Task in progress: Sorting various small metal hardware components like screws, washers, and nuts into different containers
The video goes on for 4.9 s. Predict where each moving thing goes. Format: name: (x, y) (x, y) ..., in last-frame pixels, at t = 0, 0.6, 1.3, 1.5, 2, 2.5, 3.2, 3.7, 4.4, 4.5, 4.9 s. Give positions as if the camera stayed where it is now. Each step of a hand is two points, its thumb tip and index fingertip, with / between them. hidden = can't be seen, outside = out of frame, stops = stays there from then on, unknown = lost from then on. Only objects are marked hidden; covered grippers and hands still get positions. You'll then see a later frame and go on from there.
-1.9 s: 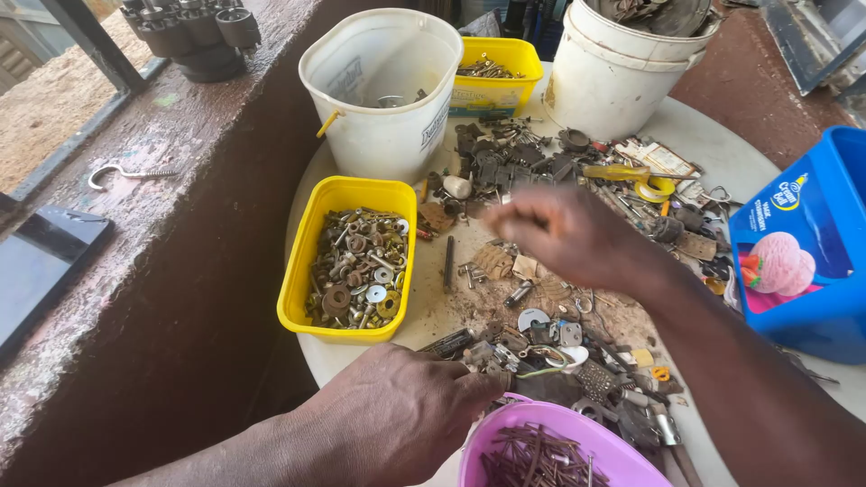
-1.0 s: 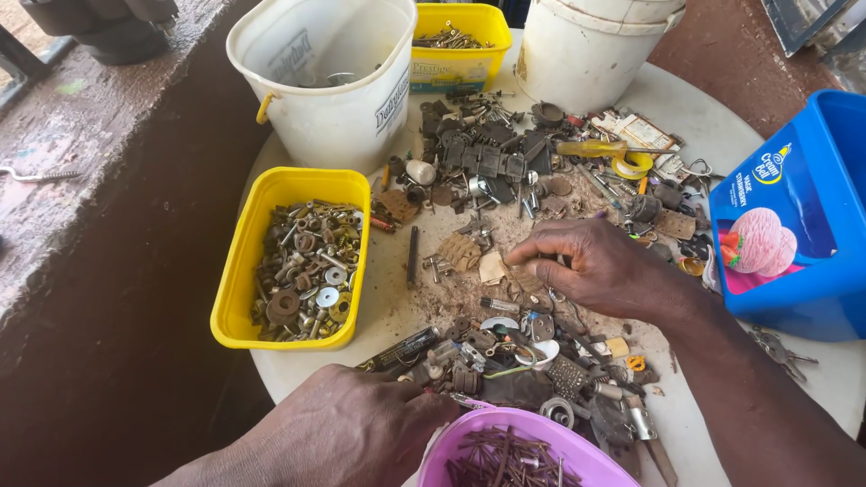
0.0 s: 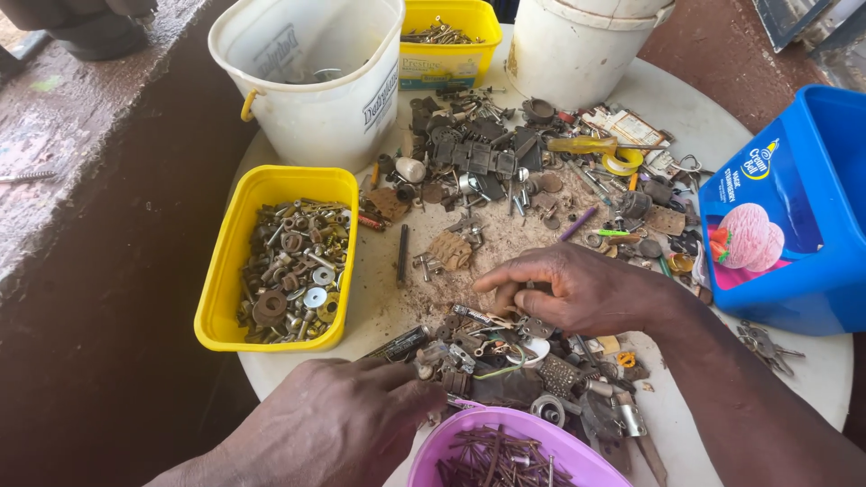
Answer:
brown perforated board piece: (449, 250) (449, 250) (449, 250) (449, 250) (450, 251) (439, 328) stops
left hand: (415, 416)/(432, 411) (277, 245)/(279, 192) (257, 237)/(266, 193) (253, 234)/(267, 197) (248, 231)/(253, 183) (251, 234)/(259, 190) (248, 231)/(260, 186) (249, 227)/(262, 184) (246, 229)/(261, 189) (246, 228)/(261, 190) (217, 228)/(237, 186)
right hand: (523, 298)/(476, 292) (485, 250)/(482, 248) (468, 261)/(459, 253) (503, 250)/(486, 243) (457, 273)/(452, 243) (483, 293)/(472, 291) (508, 299)/(514, 301) (433, 279)/(439, 264) (470, 245)/(453, 248) (473, 243)/(455, 246) (528, 261)/(515, 255)

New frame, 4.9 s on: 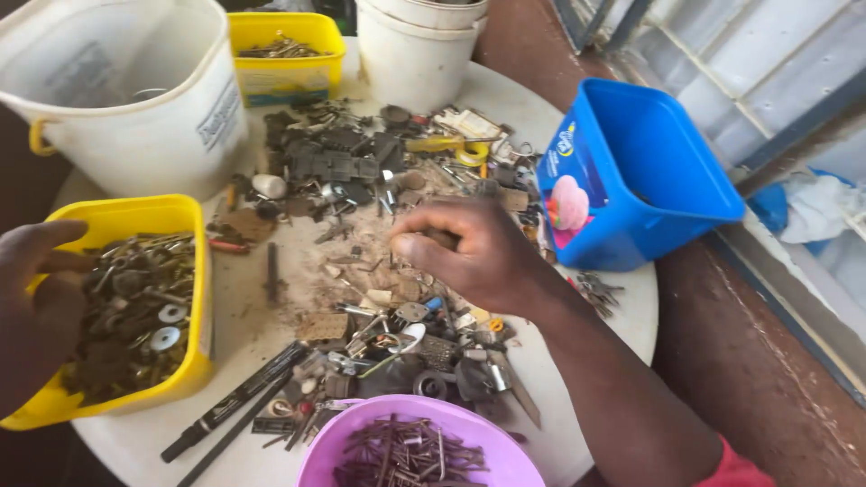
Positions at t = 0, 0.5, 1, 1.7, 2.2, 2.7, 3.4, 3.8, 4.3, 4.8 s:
green crayon: (534, 245) (534, 245) (534, 245) (534, 245) (532, 247) (563, 305) (553, 337) stops
wooden pencil: (548, 287) (548, 287) (548, 287) (548, 287) (562, 293) (577, 299) (588, 356) stops
small yellowish tape roll: (541, 231) (541, 231) (541, 231) (541, 231) (541, 231) (541, 231) (538, 239) (533, 246) (524, 248) (515, 250)
right hand: (404, 246)/(393, 243) (598, 294)/(597, 299) (559, 276)/(561, 279) (515, 299)/(521, 305) (543, 258)/(545, 281) (567, 324)/(585, 342) (548, 251)/(546, 244) (532, 258)/(529, 241) (519, 263)/(524, 268) (525, 269)/(519, 258)

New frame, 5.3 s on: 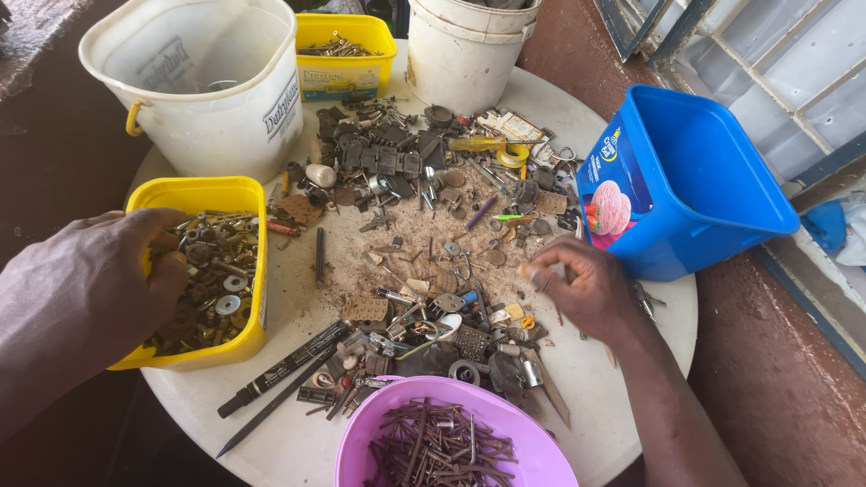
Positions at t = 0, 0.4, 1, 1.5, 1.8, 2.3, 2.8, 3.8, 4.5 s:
dark metal rod: (319, 254) (319, 254) (319, 254) (319, 254) (319, 254) (319, 254) (319, 265) (358, 287) (360, 262)
small yellowish tape roll: (526, 271) (501, 350) stops
small silver screw: hidden hidden (539, 254) (504, 254) (268, 222) hidden hidden hidden hidden
left hand: (173, 255)/(178, 225) (174, 255)/(176, 234) (166, 252)/(180, 221) (161, 245)/(179, 219) (113, 219)/(117, 159) (117, 228)/(114, 178) (126, 239)/(134, 195) stops
right hand: (528, 269)/(531, 272) (509, 305)/(505, 313) (558, 212)/(519, 217) (504, 257)/(478, 235) (283, 230)/(244, 173) (416, 213)/(400, 199) (320, 252)/(308, 261) (363, 287)/(379, 292) (221, 218)/(228, 221)

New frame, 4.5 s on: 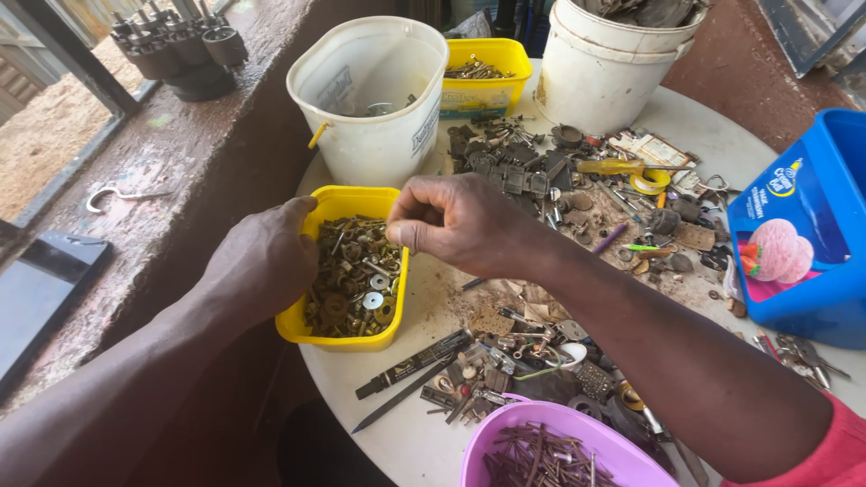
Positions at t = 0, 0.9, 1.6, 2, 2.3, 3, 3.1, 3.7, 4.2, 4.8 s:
small red cylinder: (419, 237) (419, 237) (419, 224) (439, 214) (442, 214) (451, 216) stops
right hand: (392, 229)/(394, 232) (433, 230)/(433, 234) (434, 229)/(431, 237) (452, 209)/(439, 211) (435, 204)/(423, 196) (417, 222)/(419, 220) (425, 186)/(419, 190) (432, 217)/(441, 233) (446, 206)/(435, 205) (435, 205)/(418, 208)

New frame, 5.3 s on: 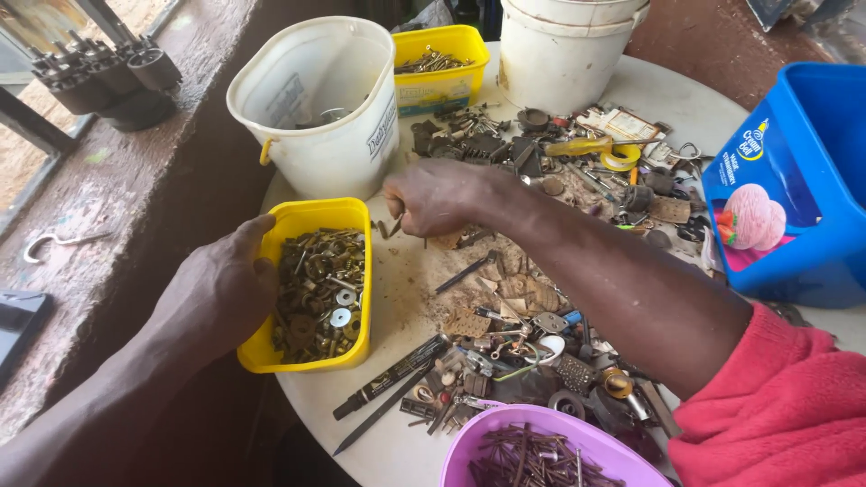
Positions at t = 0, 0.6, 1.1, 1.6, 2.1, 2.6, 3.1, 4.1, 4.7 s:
brown cardboard scrap: (445, 239) (445, 239) (445, 239) (445, 239) (445, 239) (440, 234) (495, 350) stops
right hand: (413, 221)/(403, 220) (363, 234)/(358, 238) (421, 242)/(392, 228) (467, 231)/(447, 224) (526, 429)/(500, 413) (449, 240)/(444, 228) (501, 324)/(485, 306) (506, 226)/(493, 231) (499, 238)/(506, 252)

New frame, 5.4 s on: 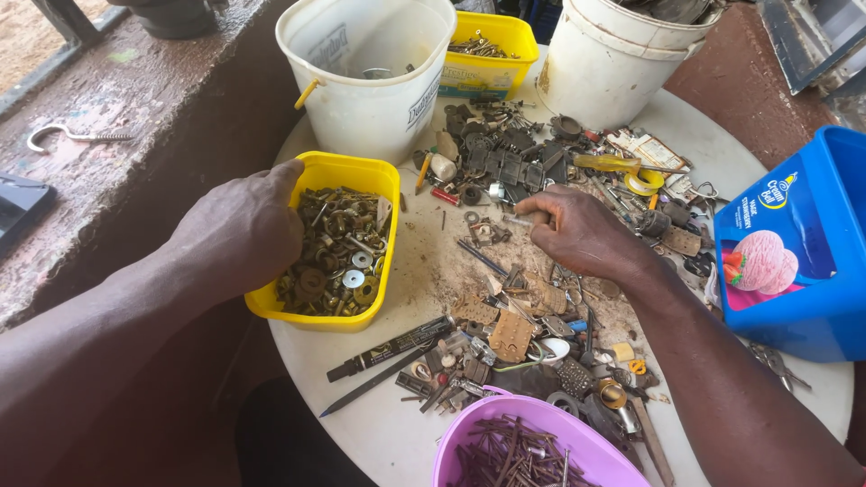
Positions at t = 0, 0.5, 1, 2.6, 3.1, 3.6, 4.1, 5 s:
right hand: (539, 223)/(521, 216) (568, 184)/(546, 181) unknown

